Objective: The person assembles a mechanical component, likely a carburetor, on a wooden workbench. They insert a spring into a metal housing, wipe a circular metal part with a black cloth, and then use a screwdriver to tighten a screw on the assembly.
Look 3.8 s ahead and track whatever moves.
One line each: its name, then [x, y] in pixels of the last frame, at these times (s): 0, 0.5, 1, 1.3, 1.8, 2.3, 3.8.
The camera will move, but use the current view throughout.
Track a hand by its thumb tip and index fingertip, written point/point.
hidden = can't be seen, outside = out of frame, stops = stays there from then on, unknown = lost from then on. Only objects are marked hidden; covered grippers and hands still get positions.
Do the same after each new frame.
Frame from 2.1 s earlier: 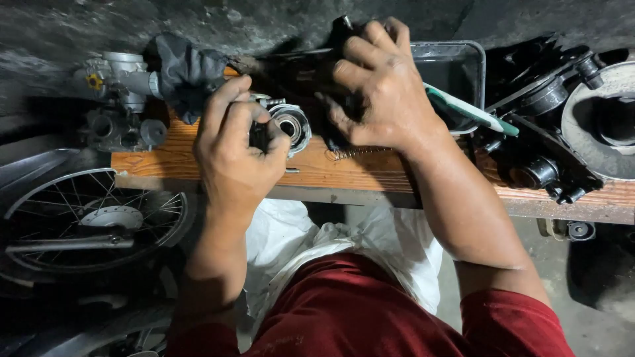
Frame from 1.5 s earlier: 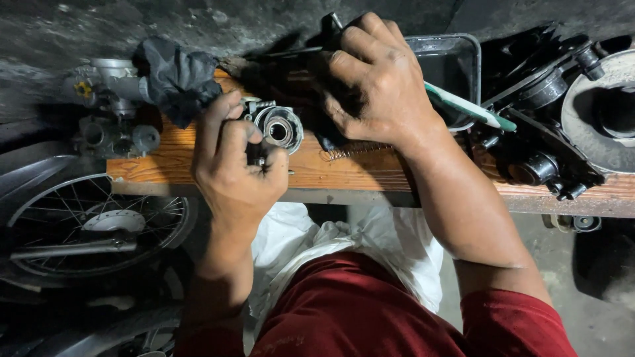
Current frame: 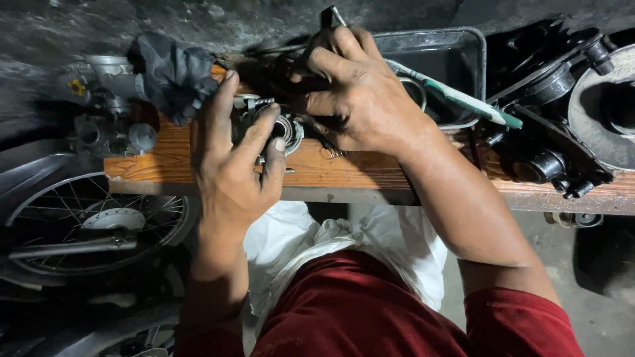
left hand: [275, 140]/[277, 107] [274, 139]/[276, 105] [271, 136]/[280, 100] [282, 143]/[282, 102] [284, 152]/[279, 104] [290, 150]/[276, 104] [273, 155]/[273, 104]
right hand: [308, 112]/[296, 104] [322, 125]/[305, 112] [327, 132]/[311, 128] [329, 138]/[322, 137] [331, 142]/[304, 113] [313, 140]/[287, 118] [318, 157]/[303, 145]

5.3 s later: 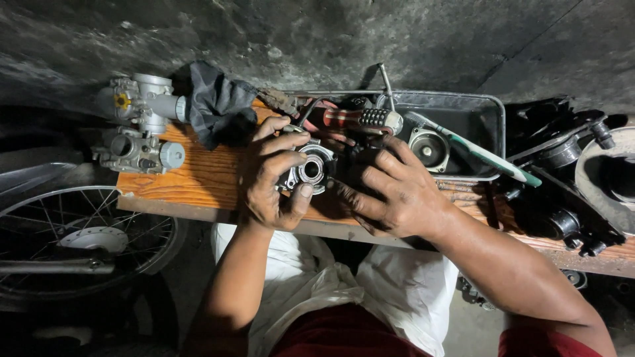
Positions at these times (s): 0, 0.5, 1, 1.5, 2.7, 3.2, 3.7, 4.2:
right hand: [349, 206]/[345, 196] [348, 205]/[354, 200] [348, 212]/[360, 204] [347, 212]/[356, 204] [350, 208]/[358, 205] [351, 206]/[355, 201] [356, 210]/[355, 199] [354, 205]/[344, 194]

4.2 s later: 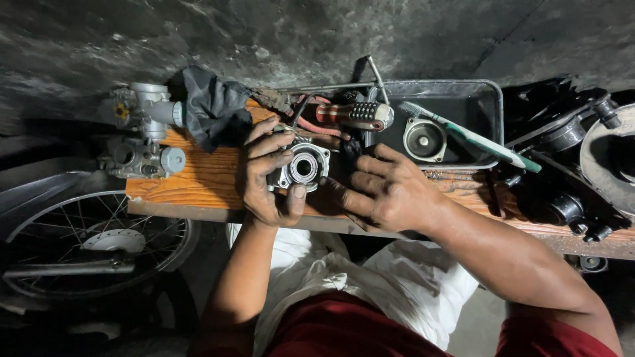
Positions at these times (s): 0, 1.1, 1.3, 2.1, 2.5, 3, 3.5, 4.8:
long metal coil spring: hidden hidden hidden [387, 182] [387, 182] [397, 177] [399, 180] [319, 178]
open-top metal carburetor housing: [302, 167] [304, 167] [303, 167] [302, 169] [299, 172] [297, 174] [297, 173] [290, 175]
left hand: [304, 189]/[292, 156] [306, 192]/[293, 158] [305, 190]/[294, 158] [303, 193]/[293, 157] [301, 196]/[293, 158] [299, 197]/[286, 156] [299, 195]/[299, 171] [296, 200]/[291, 173]
right hand: [344, 204]/[336, 192] [361, 197]/[357, 183] [370, 190]/[365, 169] [420, 218]/[438, 186] [416, 209]/[425, 181] [411, 220]/[425, 176] [424, 212]/[430, 186] [335, 186]/[348, 169]

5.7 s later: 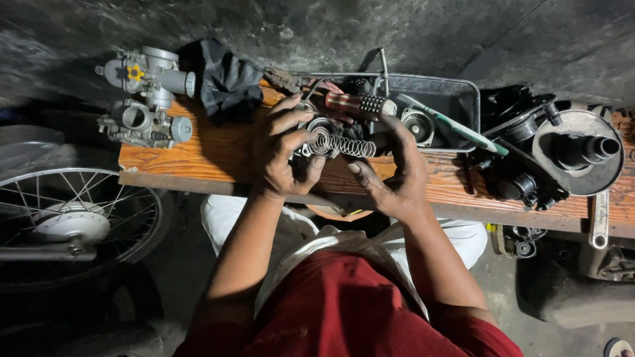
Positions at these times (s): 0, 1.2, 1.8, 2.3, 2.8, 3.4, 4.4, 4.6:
round metal carburetor cover: [417, 128] hidden [428, 105] [429, 100] [429, 100] [431, 99] [466, 65] [483, 68]
black cloth: [229, 81] [229, 81] [229, 81] [229, 81] [229, 81] [229, 76] [439, 36] [464, 56]
open-top metal carburetor housing: [316, 139] [319, 140] [319, 140] [319, 140] [319, 140] [326, 150] stops
left hand: [323, 161]/[316, 136] [324, 161]/[317, 138] [323, 162]/[317, 138] [324, 162]/[317, 140] [325, 164]/[316, 138] [246, 96]/[231, 76] [440, 33]/[439, 14] [462, 78]/[469, 59]
right hand: [357, 159]/[389, 111] [423, 123]/[430, 115] [444, 94]/[439, 106] [460, 85]/[451, 99] [459, 88]/[450, 101] [460, 85]/[457, 112] [483, 77]/[470, 86] [486, 85]/[474, 87]

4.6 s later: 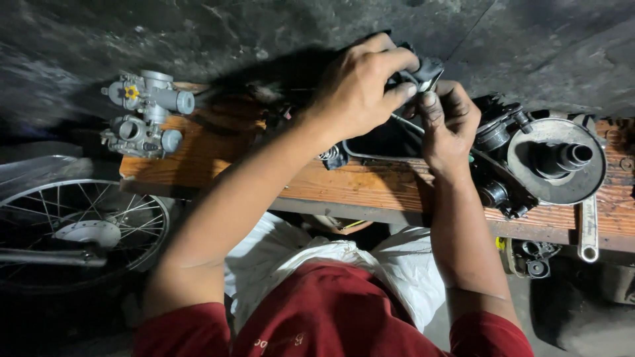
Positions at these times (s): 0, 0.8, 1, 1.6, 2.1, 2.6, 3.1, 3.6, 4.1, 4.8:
round metal carburetor cover: [425, 81] [417, 108] [419, 106] [419, 103] [394, 112] [419, 95] [436, 79] [431, 68] [405, 55] [405, 82]
black cloth: [415, 71] [410, 96] [413, 97] [418, 96] [401, 67] [374, 99] [385, 126] [385, 126] [420, 101] [423, 83]
left hand: [411, 91]/[415, 74] [406, 118]/[416, 89] [413, 120]/[413, 88] [421, 102]/[415, 82] [407, 65]/[401, 60] [381, 70]/[395, 39] [409, 87]/[419, 84] [407, 68]/[415, 73] [384, 52]/[391, 57] [412, 102]/[411, 97]
right hand: [429, 97]/[424, 99] [426, 104]/[416, 116] [422, 107]/[407, 101] [420, 115]/[413, 120] [389, 130]/[389, 132] [435, 121]/[431, 119] [446, 105]/[436, 106] [394, 125]/[424, 72] [448, 106]/[453, 96] [414, 107]/[432, 94]

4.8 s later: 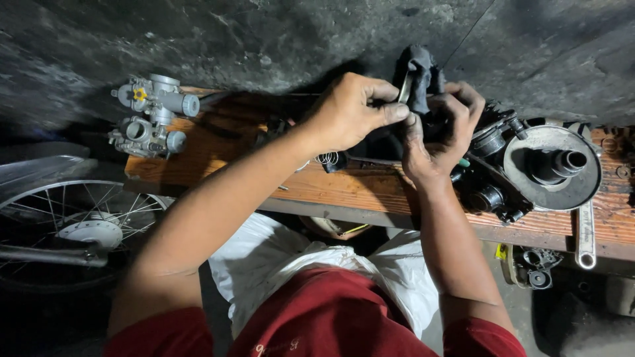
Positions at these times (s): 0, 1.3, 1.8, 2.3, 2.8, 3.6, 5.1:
round metal carburetor cover: [406, 89] [414, 108] [413, 110] [411, 82] [397, 80] [393, 87] [384, 92]
black cloth: [422, 89] [421, 95] [423, 104] [411, 116] [412, 105] [405, 121] [401, 121]
left hand: [412, 108]/[411, 103] [400, 130]/[413, 126] [400, 128]/[409, 126] [400, 91]/[407, 94] [391, 79]/[395, 83] [372, 83]/[383, 81] [386, 98]/[394, 97]
right hand: [413, 113]/[431, 100] [422, 108]/[439, 92] [430, 99]/[439, 95] [444, 91]/[448, 92] [404, 106]/[416, 99] [435, 100]/[444, 91] [392, 127]/[402, 98]

